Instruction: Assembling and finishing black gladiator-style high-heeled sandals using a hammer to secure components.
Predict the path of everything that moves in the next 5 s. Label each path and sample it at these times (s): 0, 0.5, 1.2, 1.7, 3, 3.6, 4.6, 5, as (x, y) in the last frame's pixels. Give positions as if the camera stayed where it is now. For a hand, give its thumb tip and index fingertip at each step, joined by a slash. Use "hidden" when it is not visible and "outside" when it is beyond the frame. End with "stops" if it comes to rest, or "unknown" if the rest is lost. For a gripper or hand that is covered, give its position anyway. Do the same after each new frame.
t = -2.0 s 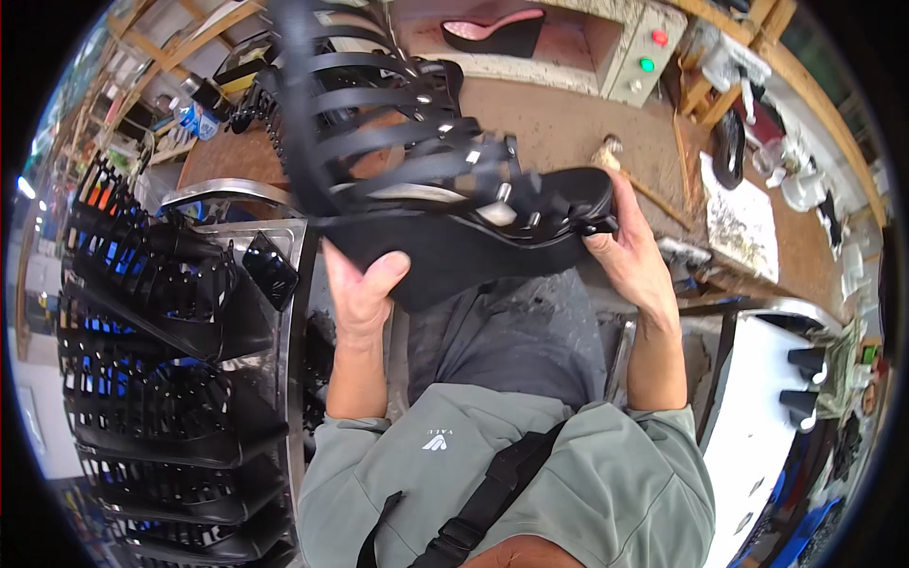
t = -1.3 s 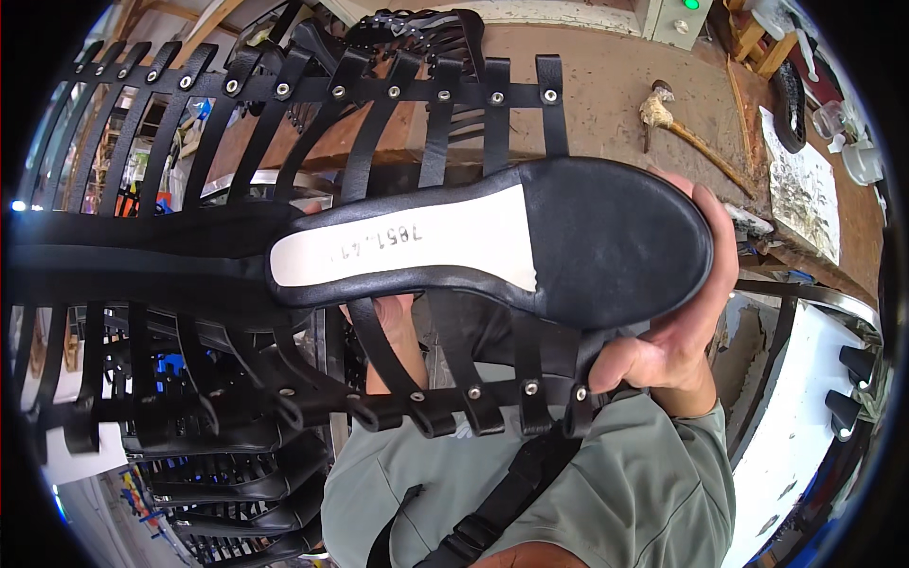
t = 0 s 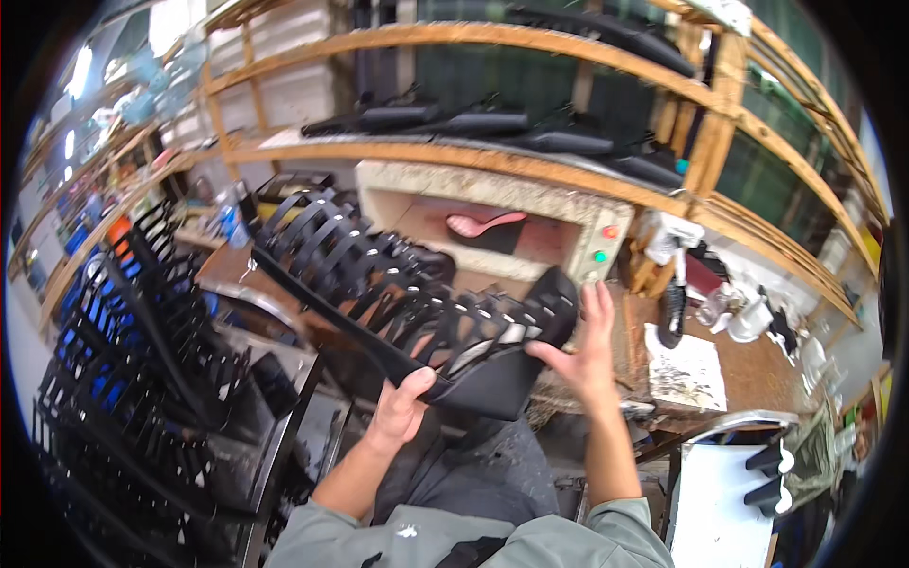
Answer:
black gladiator wedge sandal: (419, 319) (471, 232) (492, 2) outside (569, 28) hidden hidden hidden
black strappy sandal upper: (423, 267) (423, 267) (423, 267) (423, 267) (418, 290) (341, 249) (510, 425) (477, 446)
black strappy sandal upper: hidden hidden (360, 291) (360, 291) (533, 344) (431, 312) (418, 283) (418, 283)
left hand: (430, 378)/(442, 344) (311, 357)/(369, 263) outside (295, 256)/(293, 264) (379, 254)/(371, 271) (288, 255)/(309, 256) (448, 370)/(462, 375) (433, 399)/(444, 404)
right hand: (533, 349)/(588, 285) (589, 287)/(602, 249) (568, 12)/outside outside (536, 283)/(539, 288) (446, 261)/(459, 263) (510, 482)/(543, 443) (766, 431)/(785, 445)

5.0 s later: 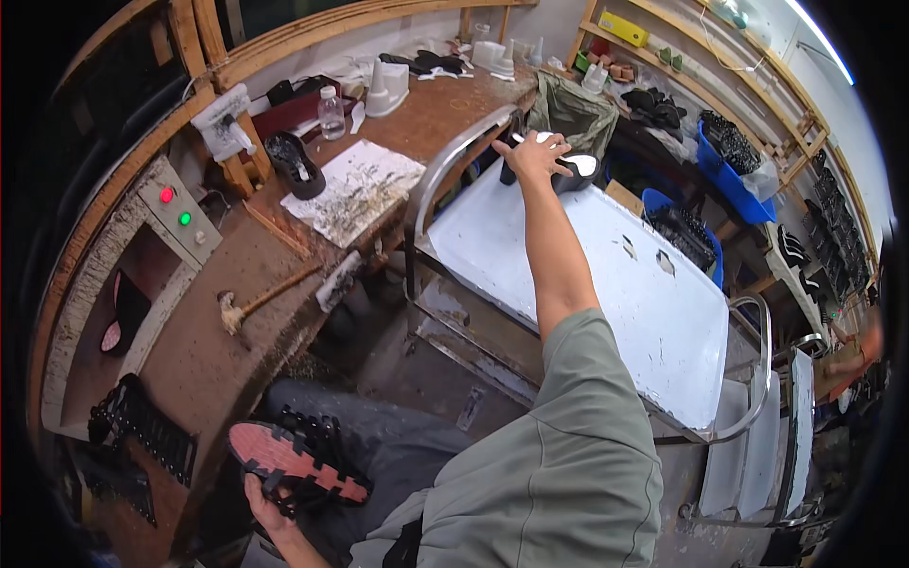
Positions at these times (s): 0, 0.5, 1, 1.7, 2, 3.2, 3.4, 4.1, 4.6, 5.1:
black strappy sandal upper: (301, 457) (307, 445) (305, 443) (294, 462) (301, 473) (283, 320) (325, 267) (335, 391) (309, 388) (305, 395)
black wedge sole with white top: (124, 315) (124, 315) (124, 315) (124, 315) (126, 314) (191, 383) (212, 361) (181, 367) (190, 370) (188, 375)
black wedge sole with white top: (520, 156) (540, 175) (406, 251) (259, 242) (267, 241) stops
black wedge sole with white top: (574, 172) (583, 177) (425, 189) (297, 192) (305, 183) stops
left hand: (245, 472)/(254, 464) (251, 447)/(265, 443) (253, 455)/(265, 445) (236, 459)/(229, 442) (240, 473)/(242, 459) (145, 427)/(150, 426) (177, 404)/(176, 423) (158, 374)/(144, 360) (187, 389)/(148, 353) (185, 389)/(150, 358)
right hand: (497, 146)/(534, 136) (539, 170)/(561, 167) (465, 249)/(437, 186) (188, 287)/(181, 258) (132, 288)/(138, 262) (220, 271)/(215, 270) (238, 309)/(236, 303) (245, 384)/(242, 382) (266, 379)/(239, 383) (251, 391)/(238, 387)

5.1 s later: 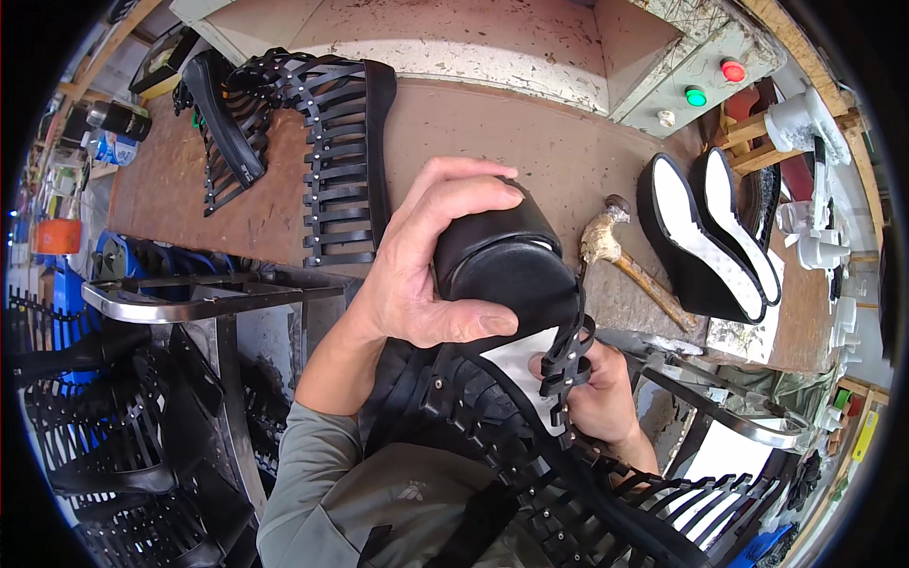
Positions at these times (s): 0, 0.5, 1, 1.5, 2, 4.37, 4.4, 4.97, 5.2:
black strappy sandal upper: (554, 419) (551, 423) (554, 430) (570, 423) (573, 426) (561, 540) (552, 552) (512, 567) outside
black wedge sole with white top: (494, 234) (499, 238) (486, 253) (479, 248) (518, 245) (472, 445) (461, 445) (431, 459) (434, 468)
left hand: (512, 340)/(511, 193) (512, 314)/(516, 201) (512, 304)/(518, 215) (511, 302)/(512, 210) (498, 335)/(549, 206) (452, 478)/(474, 400) (451, 488)/(467, 417) (420, 536)/(433, 461) (429, 549)/(442, 481)
right hand: (541, 378)/(539, 361) (556, 385)/(537, 350) (542, 380)/(530, 360) (544, 373)/(527, 349) (547, 340)/(550, 351) (519, 490)/(519, 457) (502, 508)/(502, 475) (474, 515)/(487, 499) (471, 520)/(479, 501)

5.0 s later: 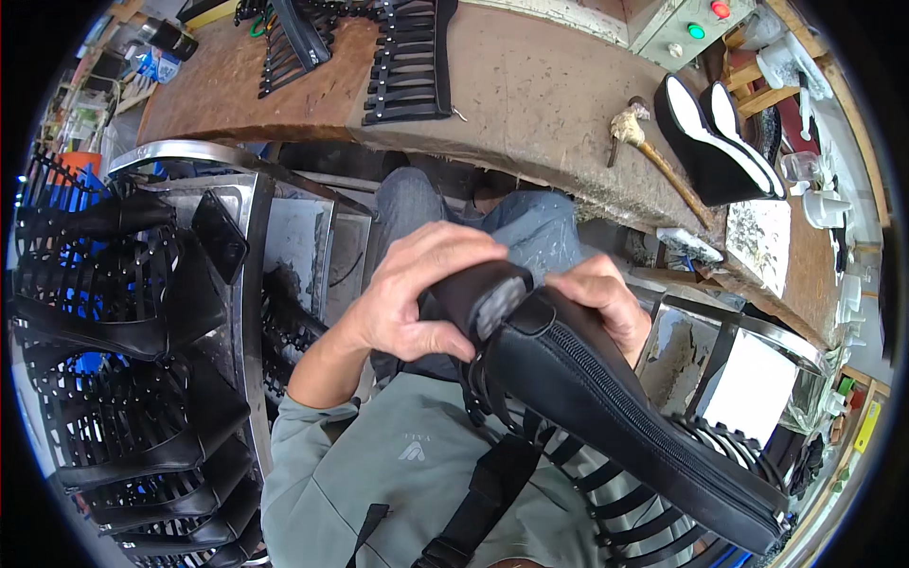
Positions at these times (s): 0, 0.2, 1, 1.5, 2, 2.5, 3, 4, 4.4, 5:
black strappy sandal upper: (589, 398) (600, 403) (622, 419) (635, 269) (593, 275) (595, 274) (602, 263) (577, 190) (341, 361) (325, 394)
black wedge sole with white top: (476, 301) (477, 313) (514, 333) (483, 309) (468, 315) (472, 325) (478, 334) (484, 283) (534, 357) (537, 334)
left hand: (470, 369)/(495, 253) (481, 389)/(509, 267) (546, 387)/(536, 281) (560, 214)/(528, 195) (508, 298)/(505, 185) (535, 264)/(513, 195) (535, 235)/(514, 192) (506, 206)/(502, 166) (464, 325)/(500, 244) (481, 315)/(518, 201)
right hand: (541, 323)/(560, 283) (536, 335)/(550, 292) (564, 354)/(571, 298) (570, 246)/(571, 218) (538, 283)/(538, 276) (540, 280)/(540, 271) (555, 329)/(534, 301) (574, 198)/(554, 174) (506, 336)/(513, 237) (520, 378)/(549, 273)

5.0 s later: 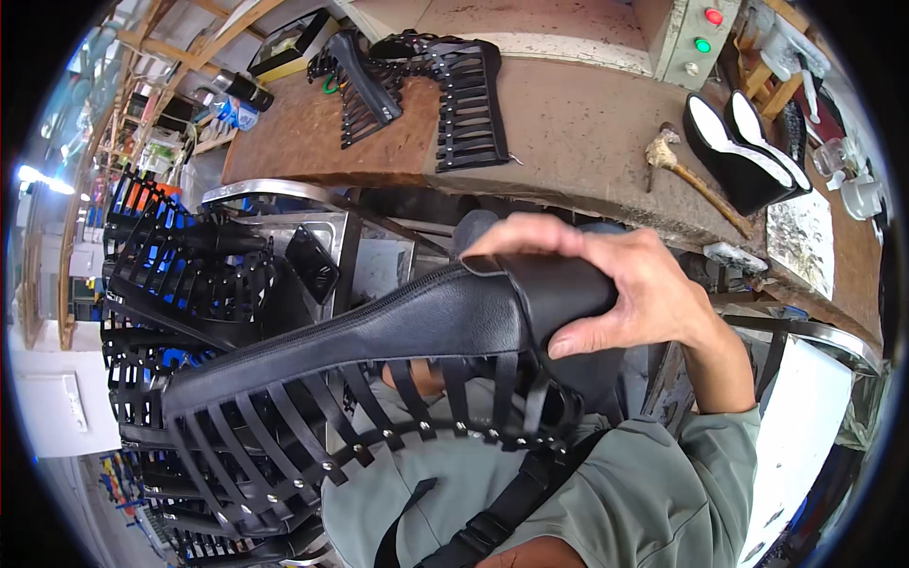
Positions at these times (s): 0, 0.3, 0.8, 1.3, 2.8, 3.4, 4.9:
black strappy sandal upper: (405, 362) (436, 382) (480, 363) (533, 137) (599, 355) (554, 322) (601, 361)
black wedge sole with white top: (568, 319) (564, 307) (589, 284) (547, 255) (515, 308) (456, 297) (489, 319)
black wedge sole with white top: (731, 156) (731, 156) (731, 156) (731, 156) (731, 156) (716, 122) hidden
wooden-handled hammer: (689, 177) (689, 177) (689, 177) (689, 177) (689, 177) (689, 177) (596, 246)
left hand: (521, 298)/(549, 222) (508, 228)/(532, 183) (540, 274)/(585, 170) (477, 183)/(519, 178) (523, 309)/(531, 235) (446, 241)/(471, 233) (465, 308)/(475, 235)
right hand: (557, 356)/(578, 275) (590, 384)/(594, 300) (602, 283)/(570, 224) (545, 224)/(503, 226) (557, 274)/(559, 206) (740, 155)/(754, 135) (609, 159)/(568, 173)

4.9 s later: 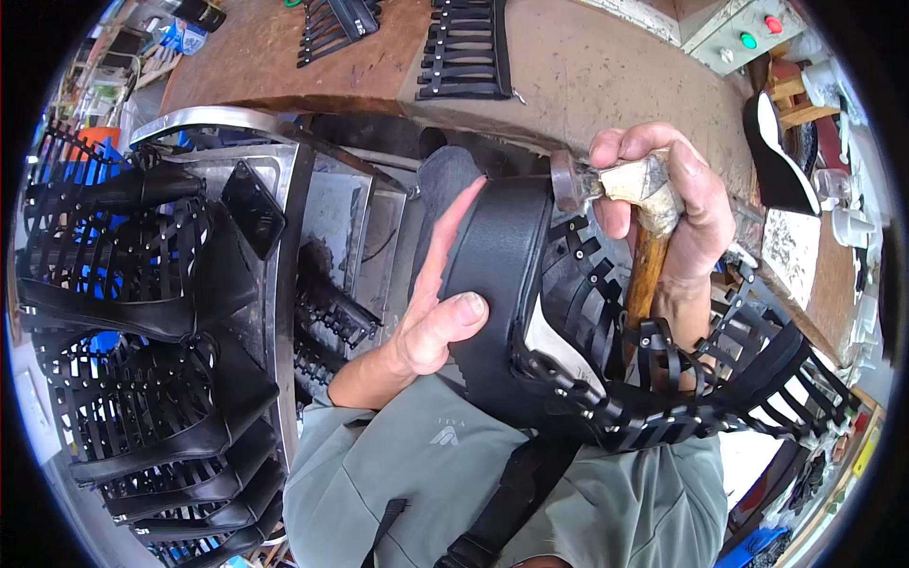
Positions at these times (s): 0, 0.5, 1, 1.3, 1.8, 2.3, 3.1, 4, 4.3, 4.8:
black strappy sandal upper: (639, 383) (633, 410) (634, 418) (632, 401) (610, 407) (627, 395) (588, 373) (608, 393) (574, 272) (658, 363)
black wedge sole with white top: (500, 312) (480, 330) (503, 335) (503, 332) (481, 328) (503, 322) (475, 329) (483, 346) (471, 300) (525, 362)
wooden-handled hammer: (646, 241) (641, 344) (663, 406) (668, 372) (678, 361) (681, 345) (652, 415) (613, 342) (588, 352) hidden
left hand: (480, 305)/(478, 192) (472, 340)/(456, 198) (496, 302)/(485, 193) (506, 304)/(489, 190) (530, 248)/(542, 165) (558, 234)/(556, 176) (508, 221)/(522, 186) (533, 274)/(531, 248) (494, 339)/(470, 264) (538, 413)/(538, 323)
right hand: (699, 150)/(637, 146) (630, 375)/(596, 341) (611, 430)/(600, 392) (630, 387)/(621, 342) (649, 402)/(614, 346) (648, 394)/(617, 365) (612, 434)/(602, 410) (600, 304)/(584, 290) (561, 270)/(539, 283) (603, 313)/(582, 323)

